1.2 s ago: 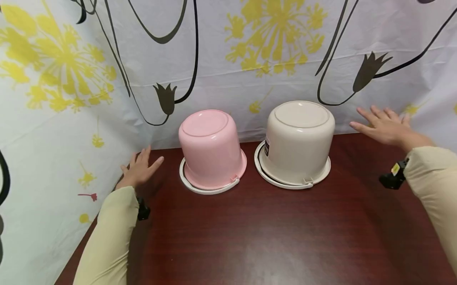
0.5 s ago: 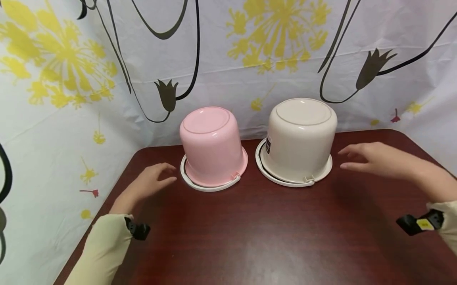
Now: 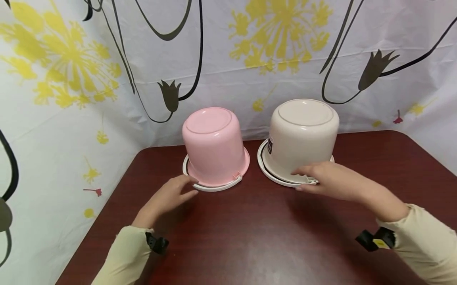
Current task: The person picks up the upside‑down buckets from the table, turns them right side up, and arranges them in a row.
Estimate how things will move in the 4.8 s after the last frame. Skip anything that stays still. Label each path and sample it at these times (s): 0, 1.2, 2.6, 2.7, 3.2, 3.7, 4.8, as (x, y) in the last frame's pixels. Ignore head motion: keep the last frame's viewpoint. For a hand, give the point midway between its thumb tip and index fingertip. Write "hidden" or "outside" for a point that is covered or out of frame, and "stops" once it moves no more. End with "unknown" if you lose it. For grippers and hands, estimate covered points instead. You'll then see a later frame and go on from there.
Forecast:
pink plastic bucket: (214, 148) (214, 148) (213, 145) (213, 144) (211, 139) (212, 134) (217, 140)
left hand: (201, 188) (200, 182) (200, 183) (200, 183) (196, 177) (198, 170) (199, 144)
right hand: (298, 182) (246, 171) (248, 171) (248, 170) (248, 164) (252, 157) (254, 123)

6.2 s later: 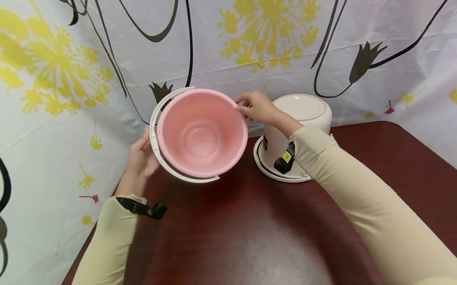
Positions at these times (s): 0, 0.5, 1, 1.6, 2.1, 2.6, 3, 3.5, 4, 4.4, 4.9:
pink plastic bucket: (201, 136) (199, 135) (203, 139) (204, 145) stops
left hand: (160, 125) (158, 127) (161, 128) (163, 132) (164, 133) (165, 143) (170, 149) (175, 153) (178, 156) (177, 160) (183, 172)
right hand: (239, 107) (241, 116) (241, 111) (239, 113) (239, 114) (239, 114) (240, 114) (239, 114) (240, 113) (242, 112) (257, 121)

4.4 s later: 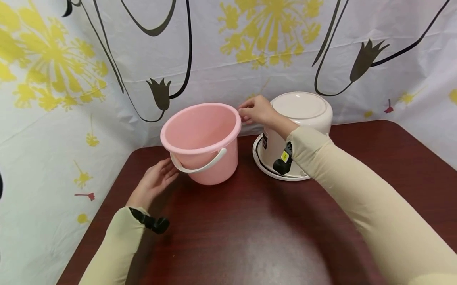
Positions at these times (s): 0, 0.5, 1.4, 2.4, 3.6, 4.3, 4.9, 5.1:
beige plastic bucket: (297, 135) (297, 135) (297, 135) (297, 135) (297, 135) (299, 132) (302, 129) (302, 124)
left hand: (175, 158) (181, 171) (245, 177) (278, 161) (280, 176) (283, 173) (289, 168) (291, 165)
right hand: (242, 110) (257, 119) (309, 142) (332, 158) (332, 163) (333, 163) (339, 158) (344, 152)

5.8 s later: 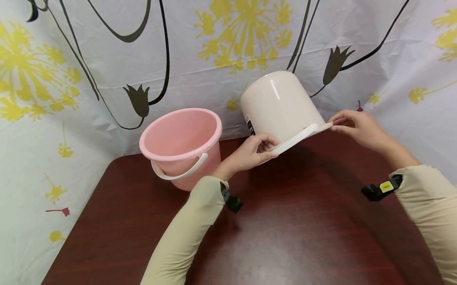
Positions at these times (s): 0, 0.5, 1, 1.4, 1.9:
beige plastic bucket: (283, 113) (284, 117) (286, 124) (291, 128) (294, 131)
left hand: (282, 151) (280, 138) (274, 131) (271, 127) (263, 126)
right hand: (334, 126) (337, 112) (334, 99) (328, 89) (324, 90)

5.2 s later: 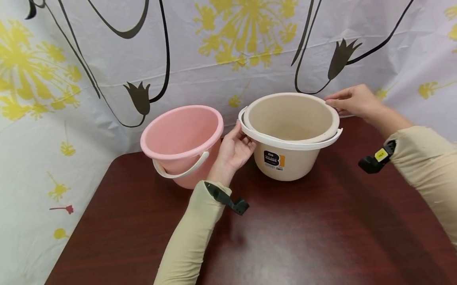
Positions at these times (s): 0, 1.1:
left hand: (247, 121) (245, 135)

